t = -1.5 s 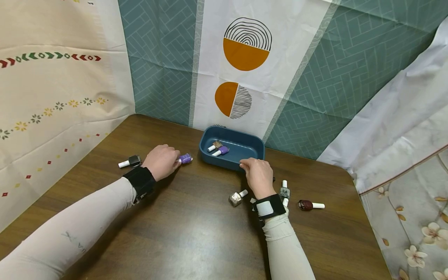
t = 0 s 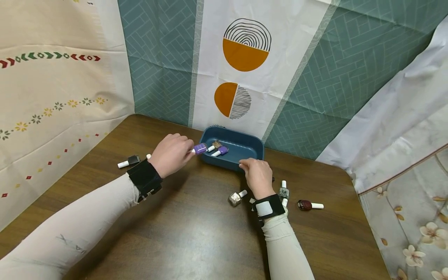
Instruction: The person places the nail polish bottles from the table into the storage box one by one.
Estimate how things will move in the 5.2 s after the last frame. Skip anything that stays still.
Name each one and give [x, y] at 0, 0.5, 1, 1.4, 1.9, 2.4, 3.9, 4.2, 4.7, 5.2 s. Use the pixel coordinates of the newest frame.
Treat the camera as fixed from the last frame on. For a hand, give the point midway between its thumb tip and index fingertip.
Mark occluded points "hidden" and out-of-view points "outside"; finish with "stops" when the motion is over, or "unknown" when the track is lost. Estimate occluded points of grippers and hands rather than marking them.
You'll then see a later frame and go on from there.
light purple nail polish bottle: [199, 149] [209, 144] [217, 141] [220, 142] [221, 145] [221, 148] [220, 152] stops
left hand: [190, 153] [200, 146] [208, 143] [212, 144] [214, 146] [215, 149] [213, 154] stops

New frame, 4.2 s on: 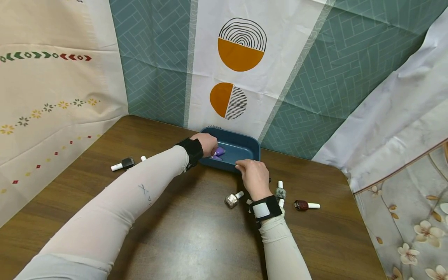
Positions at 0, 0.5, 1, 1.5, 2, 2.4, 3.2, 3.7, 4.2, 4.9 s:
left hand: [209, 155] [208, 155] [208, 155] [207, 155] [213, 148] [217, 143] [212, 141] [201, 142] [186, 147] [164, 156]

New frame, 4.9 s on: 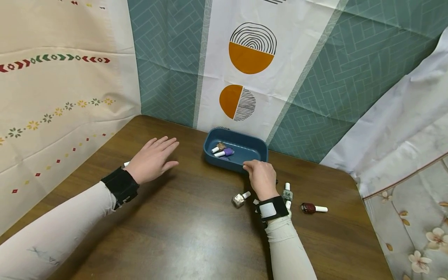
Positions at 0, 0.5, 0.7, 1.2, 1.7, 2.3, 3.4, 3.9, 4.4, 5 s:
silver glitter nail polish bottle: [158, 160] [158, 160] [158, 160] [158, 160] [158, 164] [158, 165] [166, 167] [170, 167] [178, 166] [192, 161]
left hand: [175, 154] [162, 161] [159, 163] [154, 163] [151, 159] [150, 160] [156, 168] [160, 169] [168, 169] [183, 166]

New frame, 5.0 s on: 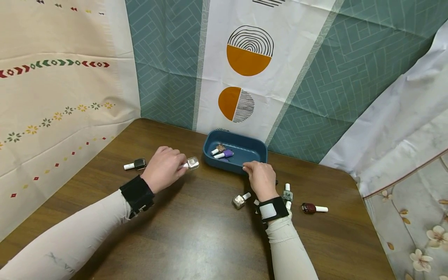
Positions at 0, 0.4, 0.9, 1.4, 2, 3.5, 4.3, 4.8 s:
silver glitter nail polish bottle: [191, 163] [199, 159] [207, 156] [212, 152] [216, 147] [221, 141] [222, 144] [223, 145]
left hand: [183, 168] [190, 163] [197, 158] [202, 155] [207, 150] [213, 144] [215, 145] [215, 147]

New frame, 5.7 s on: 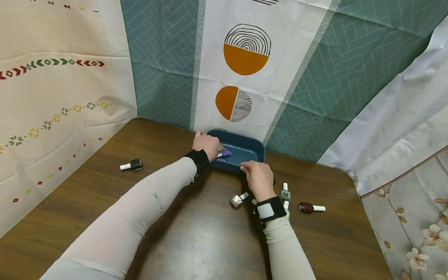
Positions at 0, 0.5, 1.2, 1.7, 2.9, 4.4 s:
silver glitter nail polish bottle: [221, 148] [220, 149] [219, 151] [217, 153] [212, 153] [212, 153]
left hand: [212, 149] [212, 150] [211, 149] [215, 142] [201, 143] [163, 154]

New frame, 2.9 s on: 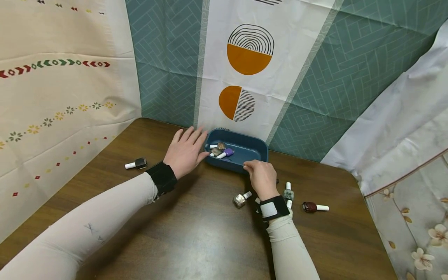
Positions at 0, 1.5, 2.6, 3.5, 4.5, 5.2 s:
black nail polish bottle: [138, 163] [138, 163] [138, 163] [141, 164] [142, 163] [152, 162]
left hand: [205, 142] [167, 152] [147, 162] [140, 165] [137, 165] [148, 164]

